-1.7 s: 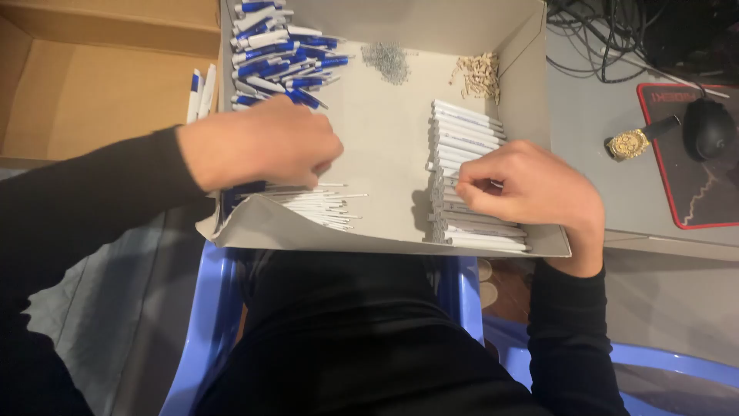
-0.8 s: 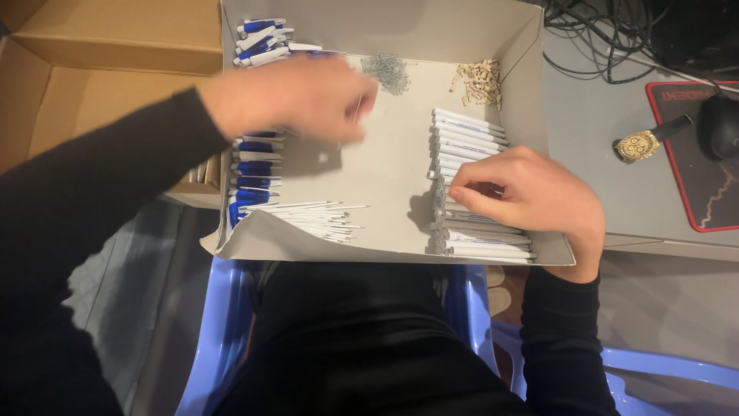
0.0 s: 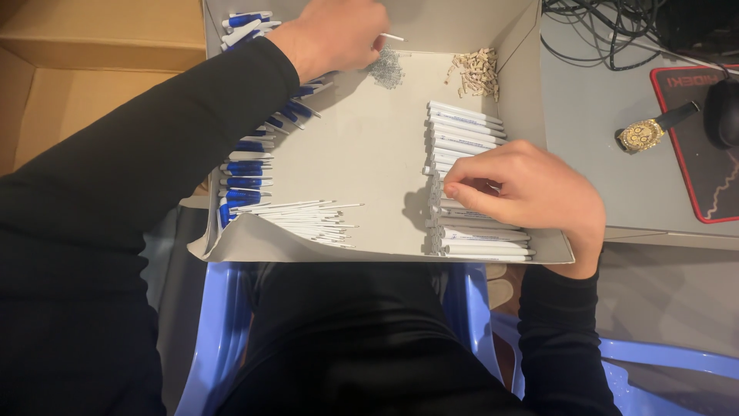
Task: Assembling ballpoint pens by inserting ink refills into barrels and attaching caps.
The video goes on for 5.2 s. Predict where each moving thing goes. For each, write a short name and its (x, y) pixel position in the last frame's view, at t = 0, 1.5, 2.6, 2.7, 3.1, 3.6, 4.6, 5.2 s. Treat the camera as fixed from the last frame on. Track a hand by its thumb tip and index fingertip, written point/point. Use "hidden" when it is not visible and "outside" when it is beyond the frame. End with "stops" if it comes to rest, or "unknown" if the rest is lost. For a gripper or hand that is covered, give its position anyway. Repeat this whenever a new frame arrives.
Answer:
thin white ink refill: (386, 35) (429, 177) (416, 157) (416, 157) (415, 159) (416, 163) (442, 174) (393, 162)
small metal spring: hidden hidden hidden hidden (454, 168) (451, 169) (452, 174) (403, 164)
left hand: (362, 46)/(359, 54) (422, 169)/(409, 155) (417, 164)/(392, 153) (415, 164)/(391, 152) (416, 168)/(390, 154) (417, 171)/(396, 156) (434, 173)/(428, 171) (387, 172)/(380, 161)
right hand: (452, 187)/(460, 201) (458, 164)/(455, 176) (461, 169)/(468, 170) (460, 170)/(469, 171) (456, 173)/(466, 171) (453, 174)/(463, 175) (464, 176)/(450, 176) (469, 163)/(463, 171)

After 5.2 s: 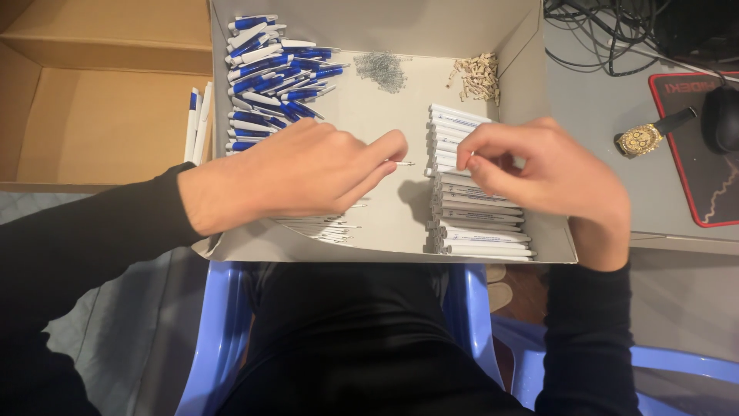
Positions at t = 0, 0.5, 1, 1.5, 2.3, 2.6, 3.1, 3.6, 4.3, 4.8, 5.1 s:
thin white ink refill: (395, 162) (375, 188) (360, 195) (353, 130) (369, 129) (387, 109) hidden hidden hidden hidden hidden
small metal spring: (405, 163) (384, 188) (378, 196) (367, 131) hidden hidden hidden hidden hidden hidden hidden
white pen barrel: hidden hidden (461, 111) (439, 99) (392, 136) (392, 151) (388, 159) (386, 162) (379, 168) stops
small beige plastic pen insert: hidden hidden hidden hidden hidden hidden hidden hidden hidden (442, 78) (432, 91)
left hand: (389, 171)/(382, 160) (362, 195)/(350, 183) (356, 202)/(351, 180) (346, 134)/(329, 129) (360, 133)/(363, 116) (375, 130)/(388, 79) (362, 126)/(421, 108) (369, 136)/(364, 148) (372, 143)/(379, 148) (367, 137)/(367, 154) (349, 134)/(347, 157)
right hand: (470, 163)/(464, 171) (456, 103)/(461, 114) (461, 104)/(462, 114) (443, 114)/(447, 107) (406, 147)/(406, 139) (398, 159)/(409, 151) (393, 163)/(386, 150) (392, 166)/(405, 161) (471, 66)/(468, 80) (458, 73)/(461, 87) (449, 89)/(449, 80)

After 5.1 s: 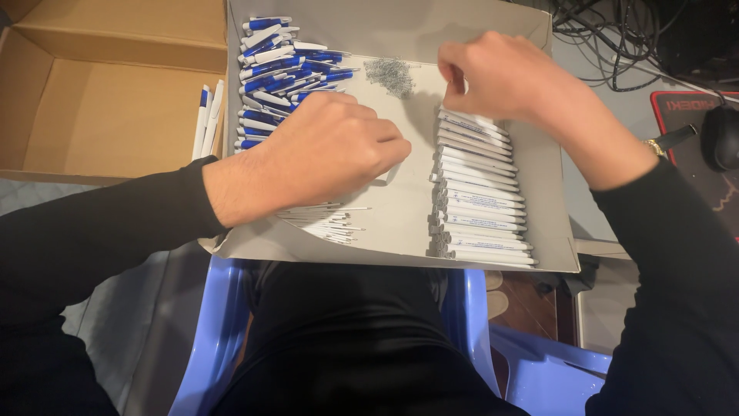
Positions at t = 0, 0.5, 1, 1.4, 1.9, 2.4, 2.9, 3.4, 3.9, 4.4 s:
white pen barrel: (386, 173) (396, 170) (395, 169) (393, 169) (394, 170) (394, 166) (394, 167) (393, 166) (394, 165) (437, 128)
small beige plastic pen insert: (441, 98) (416, 131) (406, 148) (405, 149) (403, 149) (402, 150) (401, 150) (400, 149) (401, 149) (398, 114)
left hand: (360, 137)/(358, 159) (405, 158)/(403, 152) (400, 153)/(403, 152) (401, 151)/(401, 153) (402, 157)/(398, 153) (351, 140)/(340, 130) (307, 208)/(304, 199) (301, 110)/(299, 114) (307, 96)/(306, 108) (366, 115)/(373, 105)
right hand: (459, 97)/(459, 87) (429, 138)/(420, 140) (420, 149)/(408, 148) (431, 141)/(409, 150) (419, 150)/(408, 157) (405, 158)/(393, 146) (402, 165)/(392, 155) (404, 164)/(390, 150) (403, 166)/(392, 162) (414, 129)/(410, 120)

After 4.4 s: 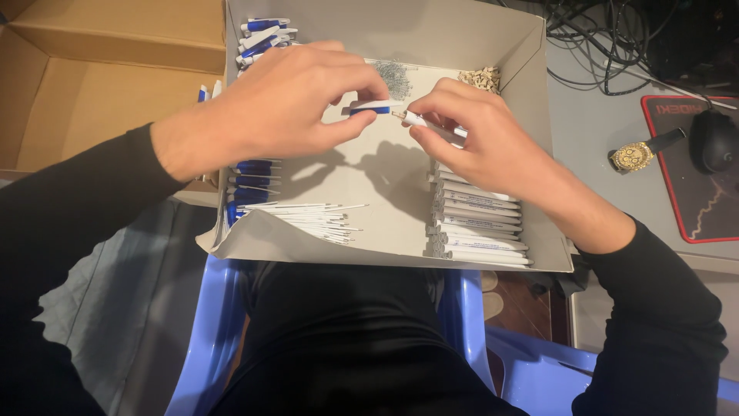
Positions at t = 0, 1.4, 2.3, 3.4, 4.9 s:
white pen barrel: (435, 128) (437, 145) hidden (493, 109) (414, 162)
blue and white pen cap: (372, 107) (384, 140) hidden hidden hidden
left hand: (366, 116)/(373, 106) (403, 154)/(403, 138) (395, 131)/(391, 137) (423, 141)/(414, 121) (379, 168)/(378, 178)
right hand: (413, 129)/(409, 121) (413, 159)/(420, 120) (244, 105)/(229, 82) (301, 249)/(144, 143) (454, 168)/(460, 195)

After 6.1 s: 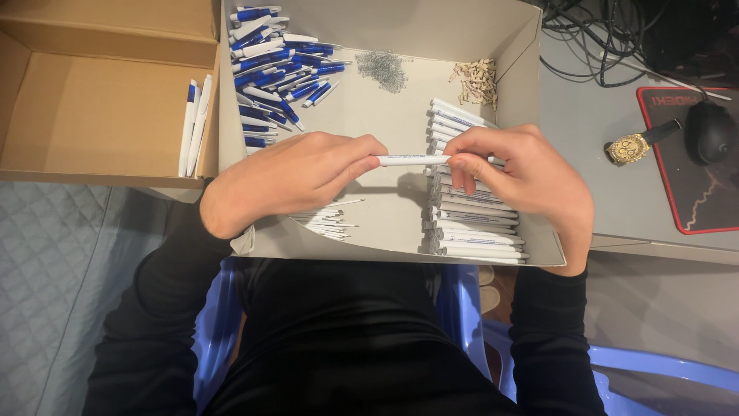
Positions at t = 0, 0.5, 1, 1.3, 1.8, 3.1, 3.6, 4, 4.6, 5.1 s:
left hand: (372, 160)/(374, 174) (375, 173)/(377, 167) (369, 159)/(375, 170) (371, 161)/(374, 171) (378, 177)/(380, 165) (377, 178)/(381, 166) (376, 167)/(386, 171) (380, 178)/(384, 175) (375, 174)/(386, 169) (373, 168)/(397, 167)
right hand: (455, 158)/(442, 167) (454, 154)/(447, 180) (453, 168)/(435, 153) (451, 164)/(431, 168) (447, 157)/(443, 186) (447, 158)/(447, 189) (448, 169)/(430, 166) (447, 165)/(435, 181) (448, 162)/(440, 187) (444, 190)/(433, 172)

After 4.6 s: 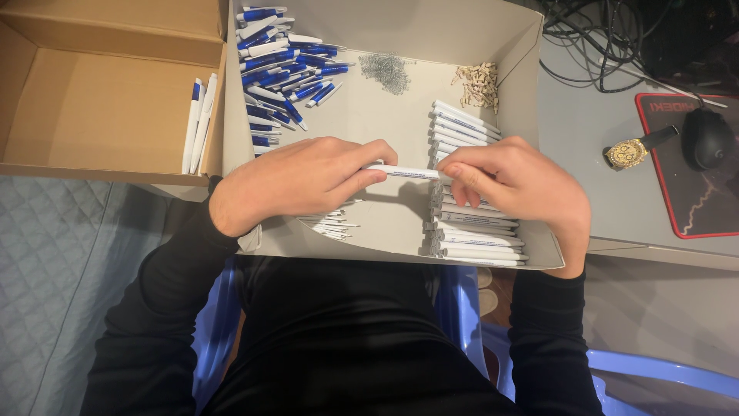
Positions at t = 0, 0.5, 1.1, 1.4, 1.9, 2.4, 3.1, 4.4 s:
left hand: (380, 174)/(390, 170) (378, 168)/(401, 168) (383, 174)/(398, 172) (382, 189)/(387, 170) (382, 174)/(395, 168) (378, 166)/(401, 167) (382, 189)/(389, 170) (380, 188)/(389, 172)
right hand: (452, 164)/(443, 189) (447, 191)/(436, 173) (452, 180)/(433, 186) (451, 177)/(435, 190) (456, 167)/(439, 188) (448, 189)/(434, 185) (451, 177)/(441, 201) (450, 181)/(456, 210)

